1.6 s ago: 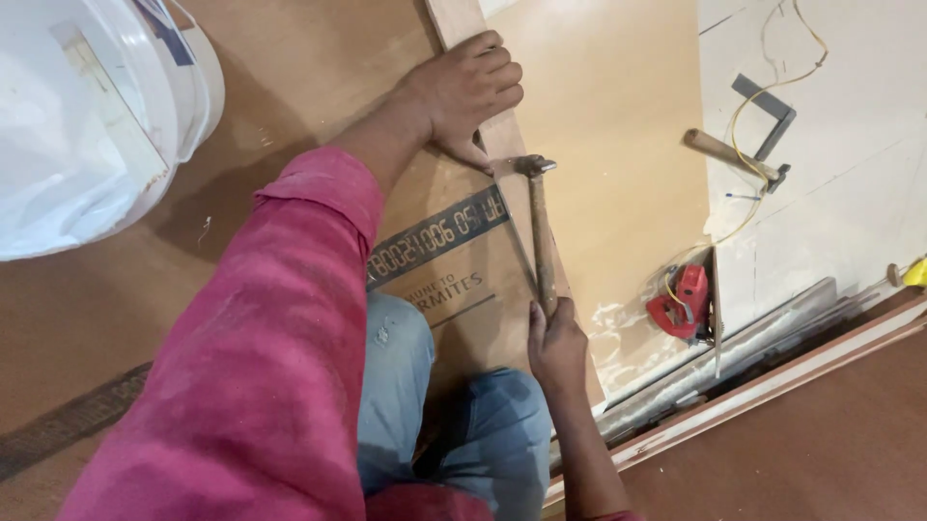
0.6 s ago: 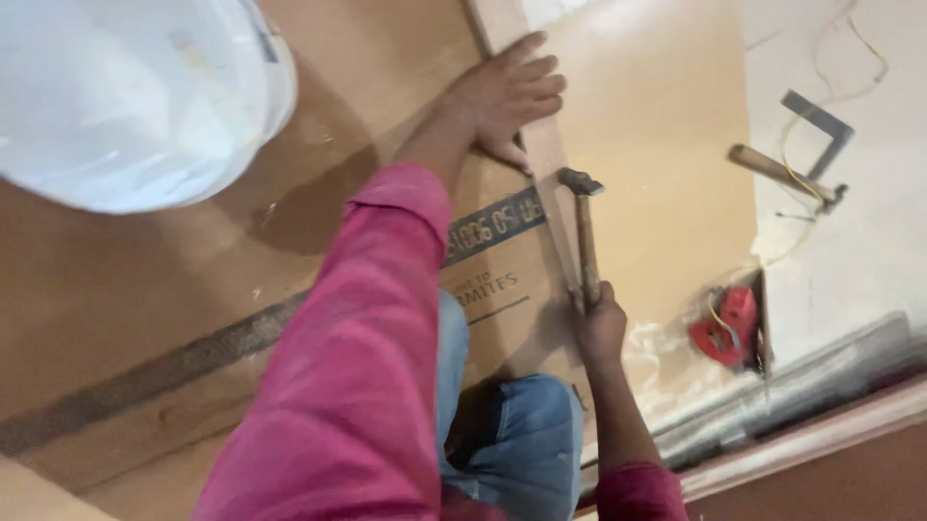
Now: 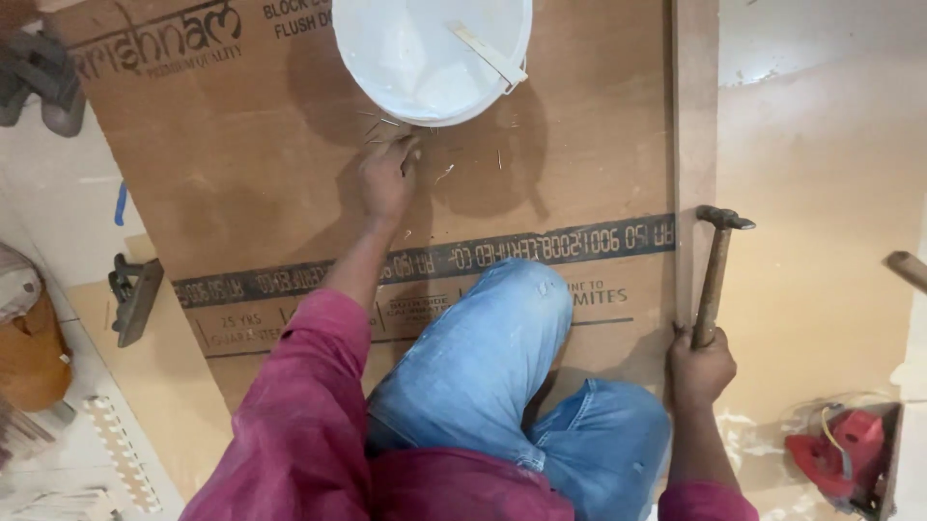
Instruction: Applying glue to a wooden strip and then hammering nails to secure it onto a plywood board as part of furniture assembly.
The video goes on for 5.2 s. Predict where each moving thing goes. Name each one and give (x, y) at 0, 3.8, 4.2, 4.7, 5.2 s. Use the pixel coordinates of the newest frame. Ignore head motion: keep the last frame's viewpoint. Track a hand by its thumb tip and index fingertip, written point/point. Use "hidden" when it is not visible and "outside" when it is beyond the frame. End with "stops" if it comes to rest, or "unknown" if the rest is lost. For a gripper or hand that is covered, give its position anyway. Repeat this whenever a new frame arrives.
wooden-handled hammer: (714, 271) outside outside (789, 118) (728, 107)
left hand: (418, 152)/(418, 137) (667, 68)/(717, 7) (674, 65)/outside (657, 33)/outside (660, 27)/outside
right hand: (684, 329)/(696, 335) (767, 224)/(819, 206) (777, 212)/(856, 200) (710, 219)/(755, 191) (703, 199)/(746, 165)

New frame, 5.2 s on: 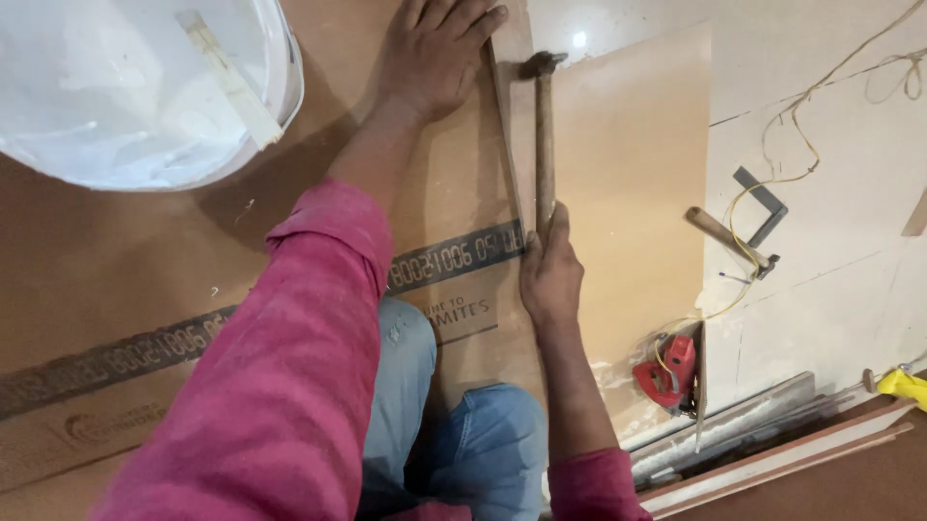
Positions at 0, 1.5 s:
wooden-handled hammer: (545, 145) (561, 164)
left hand: (469, 57)/(496, 13) (310, 66)/(314, 38)

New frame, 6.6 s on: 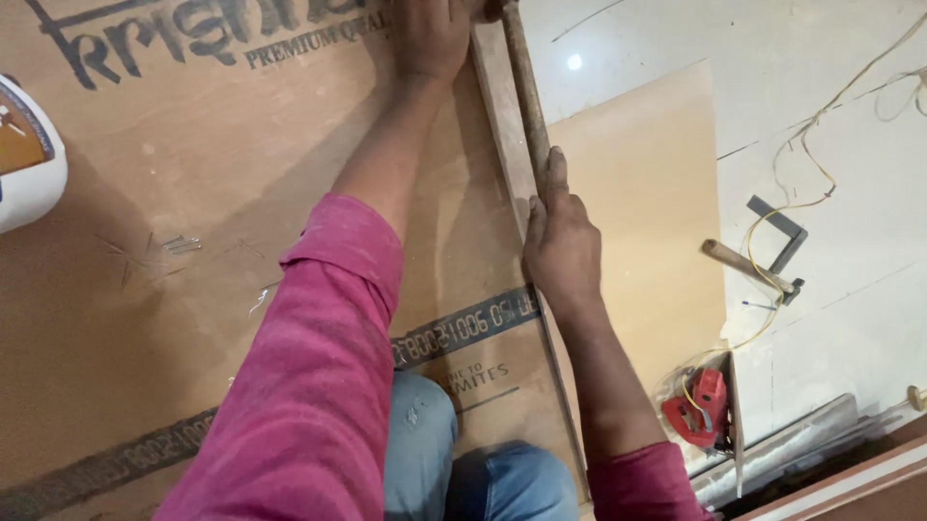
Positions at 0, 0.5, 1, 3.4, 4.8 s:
wooden-handled hammer: (529, 94) (568, 82) (542, 121) (552, 105) outside
right hand: (540, 204)/(577, 151) (548, 198)/(585, 149) (527, 217)/(563, 167) (530, 215)/(582, 165) (563, 96)/(608, 9)

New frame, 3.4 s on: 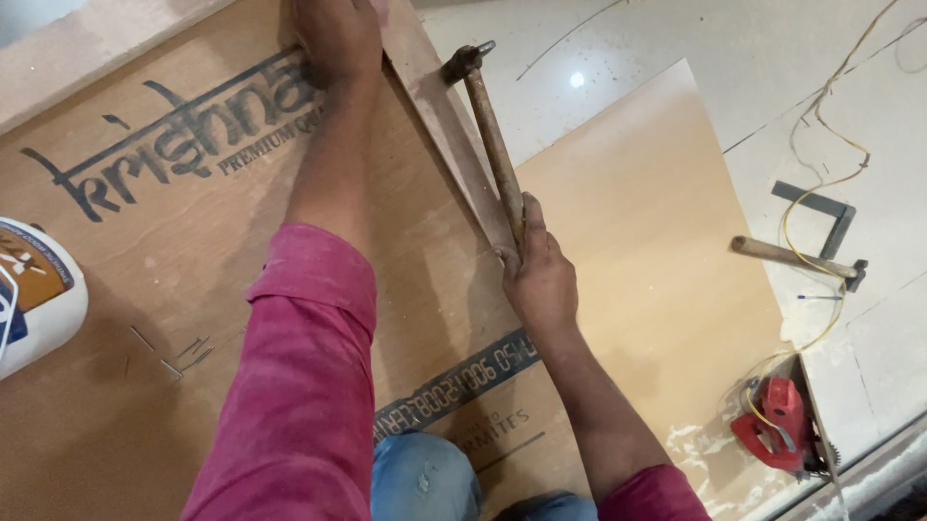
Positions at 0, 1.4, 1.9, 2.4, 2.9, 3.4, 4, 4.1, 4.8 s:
wooden-handled hammer: (492, 145) (446, 56) (461, 44) (534, 48) (571, 45) (468, 55) (464, 54) (501, 51) (446, 71)
right hand: (499, 247)/(534, 192) (478, 141)/(488, 63) (478, 148)/(487, 73) (496, 157)/(522, 80) (503, 153)/(548, 95) (494, 153)/(522, 91) (496, 162)/(498, 87) (487, 161)/(496, 83) (475, 174)/(483, 107)

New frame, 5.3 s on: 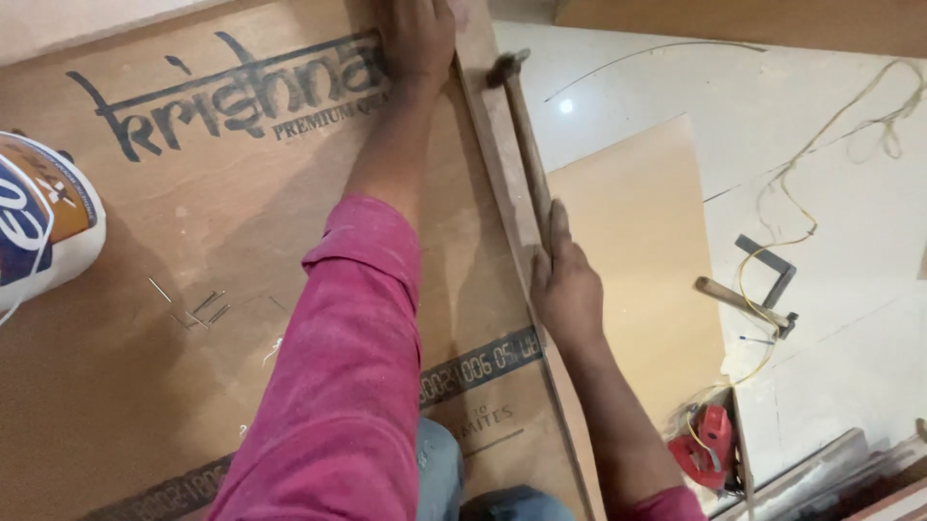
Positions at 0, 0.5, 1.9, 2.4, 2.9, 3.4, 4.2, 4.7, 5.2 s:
wooden-handled hammer: (529, 152) (496, 365) (528, 366) stops
bunch of small nails: (200, 308) (200, 308) (200, 308) (200, 308) (394, 304) (411, 323) (436, 352) (444, 333) hidden
left hand: outside (389, 285)/(385, 256) (363, 354)/(358, 314) (370, 337)/(380, 293) (394, 321)/(405, 298) (380, 335)/(403, 310) (427, 332)/(421, 330) (442, 356)/(442, 343) (366, 329)/(386, 321)
right hand: (540, 252)/(564, 198) (494, 436)/(500, 409) outside (481, 408)/(501, 380) (415, 338)/(429, 313) (412, 328)/(412, 321) (463, 347)/(454, 348) (473, 324)/(462, 339) (456, 336)/(444, 320)

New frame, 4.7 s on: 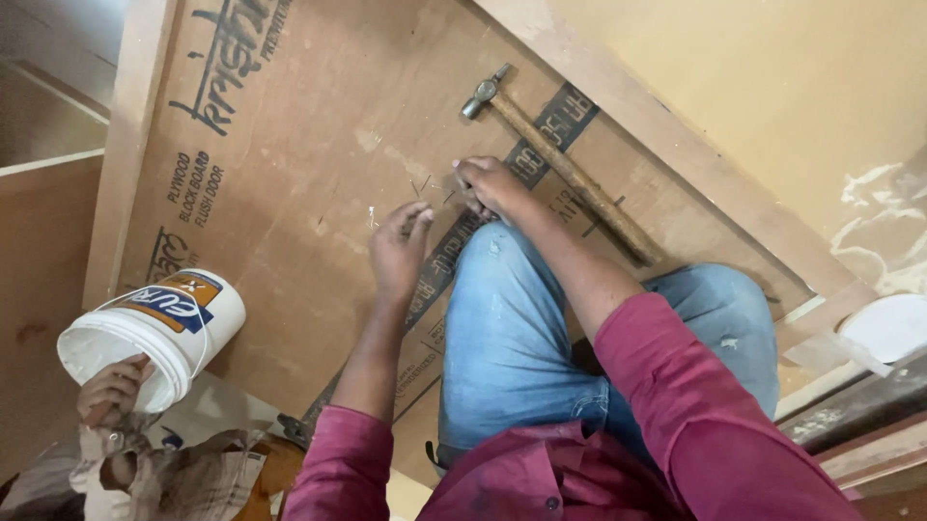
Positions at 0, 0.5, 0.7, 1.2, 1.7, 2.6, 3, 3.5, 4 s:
bunch of small nails: (468, 188) hidden hidden hidden hidden hidden (512, 199) (542, 214) (598, 288)
left hand: (429, 217)/(425, 206) (384, 234)/(398, 217) (386, 238)/(397, 222) (384, 242)/(376, 235) (407, 236)/(398, 235) (405, 238)/(399, 236) (403, 233)/(396, 232) (411, 246)/(403, 245) (482, 267)/(467, 260)
right hand: (455, 166)/(459, 187) (457, 187)/(441, 181) (455, 190)/(433, 184) (460, 191)/(462, 190) (484, 182)/(482, 187) (475, 169)/(476, 166) (504, 180)/(497, 196) (538, 192)/(540, 213) (611, 281)/(597, 291)

